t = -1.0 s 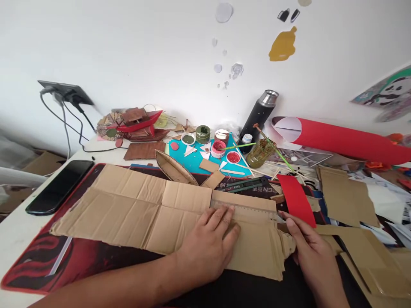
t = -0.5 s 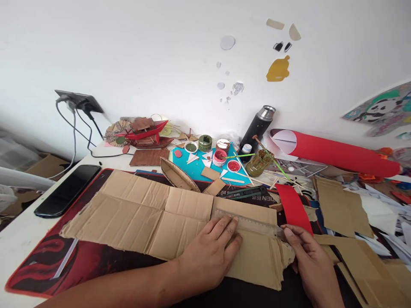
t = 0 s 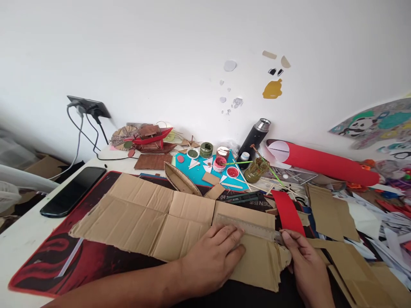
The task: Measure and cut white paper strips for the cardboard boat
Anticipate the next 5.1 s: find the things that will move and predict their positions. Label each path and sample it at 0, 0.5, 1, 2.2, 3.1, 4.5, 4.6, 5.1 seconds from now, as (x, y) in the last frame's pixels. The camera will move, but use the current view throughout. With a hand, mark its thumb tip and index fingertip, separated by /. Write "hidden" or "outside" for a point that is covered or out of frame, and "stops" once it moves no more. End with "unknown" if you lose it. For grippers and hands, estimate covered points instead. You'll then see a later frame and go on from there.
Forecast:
cardboard boat hull: (181, 181) (181, 181) (180, 178) (219, 202) (224, 202) (225, 206) stops
clear plastic ruler: (252, 230) (268, 217) (267, 220) (229, 207) (229, 204) (229, 208) stops
left hand: (238, 262)/(244, 249) (172, 165)/(166, 154) (171, 165)/(166, 161) (198, 191)/(194, 190) (201, 196)/(201, 195) (205, 201)/(206, 195) stops
right hand: (281, 232)/(280, 233) (301, 234)/(299, 238) (303, 238)/(300, 242) (264, 214)/(262, 219) (270, 216)/(266, 221) (269, 218)/(265, 223) (269, 218)/(265, 224) (265, 218)/(262, 224)

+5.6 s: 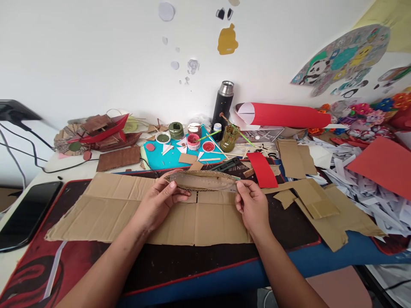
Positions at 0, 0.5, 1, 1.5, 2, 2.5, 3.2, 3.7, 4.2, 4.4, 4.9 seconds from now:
cardboard boat hull: (202, 181) (200, 182) (199, 183) (200, 182) (197, 179) stops
clear plastic ruler: (204, 182) (203, 184) (202, 186) (201, 185) (198, 182) stops
left hand: (177, 182)/(180, 178) (182, 185)/(184, 172) (182, 185)/(184, 173) (181, 184)/(180, 180) (178, 181)/(174, 181) (175, 179)/(171, 181) (177, 180)/(173, 180) (176, 181)/(174, 180) stops
right hand: (237, 181)/(236, 185) (237, 182)/(236, 185) (236, 182)/(235, 186) (237, 182)/(233, 185) (239, 182)/(233, 179) (237, 182)/(230, 188) (234, 183)/(230, 193) stops

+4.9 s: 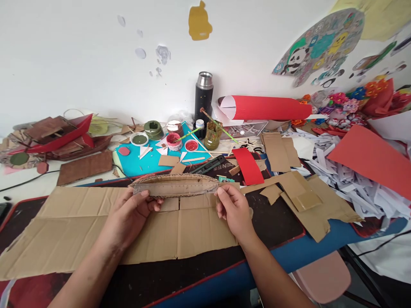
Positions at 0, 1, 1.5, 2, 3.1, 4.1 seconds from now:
cardboard boat hull: (175, 186) (176, 185) (175, 186) (174, 187) (172, 188) (130, 170)
clear plastic ruler: (175, 188) (176, 188) (175, 189) (174, 190) (172, 191) (124, 176)
left hand: (152, 190)/(152, 187) (152, 190)/(153, 187) (151, 191)/(152, 187) (150, 192)/(154, 185) (152, 193)/(155, 181) (105, 181)/(107, 172)
right hand: (217, 187)/(216, 198) (217, 186)/(215, 197) (216, 185)/(215, 197) (215, 187)/(213, 196) (211, 190)/(210, 198) (201, 193)/(199, 197)

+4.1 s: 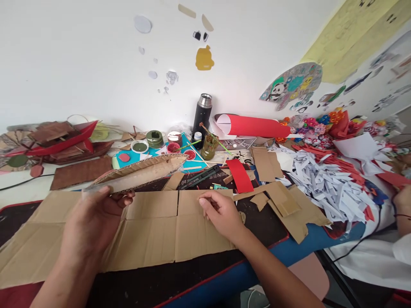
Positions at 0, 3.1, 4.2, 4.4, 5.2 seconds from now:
cardboard boat hull: (138, 175) (133, 200) (162, 188) (164, 191) (168, 194)
clear plastic ruler: (132, 181) (128, 205) (158, 192) (160, 194) (164, 199)
large flattened cardboard sheet: (125, 231) (293, 197) (304, 186) (297, 169) (288, 191)
left hand: (116, 184)/(116, 176) (110, 206)/(112, 202) (143, 193)/(144, 189) (147, 195)/(147, 190) (151, 198)/(151, 193)
right hand: (199, 198)/(197, 202) (321, 171)/(319, 175) (284, 172)/(276, 176) (297, 176)/(285, 179) (252, 177)/(246, 182)

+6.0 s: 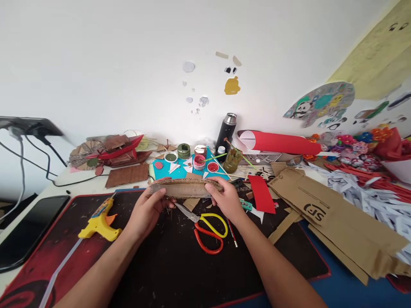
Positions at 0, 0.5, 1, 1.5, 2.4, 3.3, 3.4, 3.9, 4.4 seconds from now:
cardboard boat hull: (182, 187) (186, 193) (185, 189) (186, 190) (189, 191) (188, 191) (189, 192) (175, 179) (178, 181)
clear plastic ruler: (180, 190) (184, 193) (184, 189) (186, 185) (194, 173) (198, 168) (199, 166) (208, 166) (187, 191)
left hand: (169, 187)/(169, 184) (177, 193)/(175, 188) (173, 189)/(168, 186) (176, 196)/(170, 189) (179, 199)/(173, 195) (177, 196)/(172, 193) (177, 197)/(172, 194) (152, 184)/(156, 184) (160, 190)/(155, 194)
right hand: (205, 184)/(204, 181) (208, 191)/(206, 191) (208, 193)/(208, 184) (214, 188)/(211, 185) (221, 181)/(216, 183) (221, 181)/(216, 183) (222, 181)/(217, 182) (229, 177)/(227, 182) (211, 188)/(211, 195)

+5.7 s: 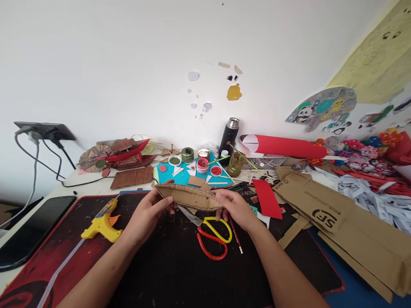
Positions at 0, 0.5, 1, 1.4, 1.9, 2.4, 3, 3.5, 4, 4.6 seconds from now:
cardboard boat hull: (188, 198) (186, 197) (189, 200) (187, 199) (189, 200) (189, 201) (184, 195) (181, 193) (177, 188) (176, 188)
clear plastic ruler: (190, 192) (192, 212) (194, 217) (193, 215) (195, 218) (195, 218) (193, 208) (190, 202) stops
left hand: (176, 197)/(174, 191) (182, 198)/(179, 192) (184, 202)/(180, 197) (182, 200)/(178, 193) (186, 202)/(184, 197) (187, 204)/(185, 198) (180, 198)/(176, 190) (179, 196)/(175, 191) (174, 192)/(171, 190) (176, 193)/(170, 185)
right hand: (213, 193)/(207, 195) (206, 199)/(202, 198) (206, 199)/(205, 205) (206, 199)/(202, 199) (205, 199)/(201, 203) (205, 198)/(202, 203) (207, 197)/(203, 200) (211, 192)/(209, 197) (214, 190)/(210, 185) (211, 197)/(207, 185)

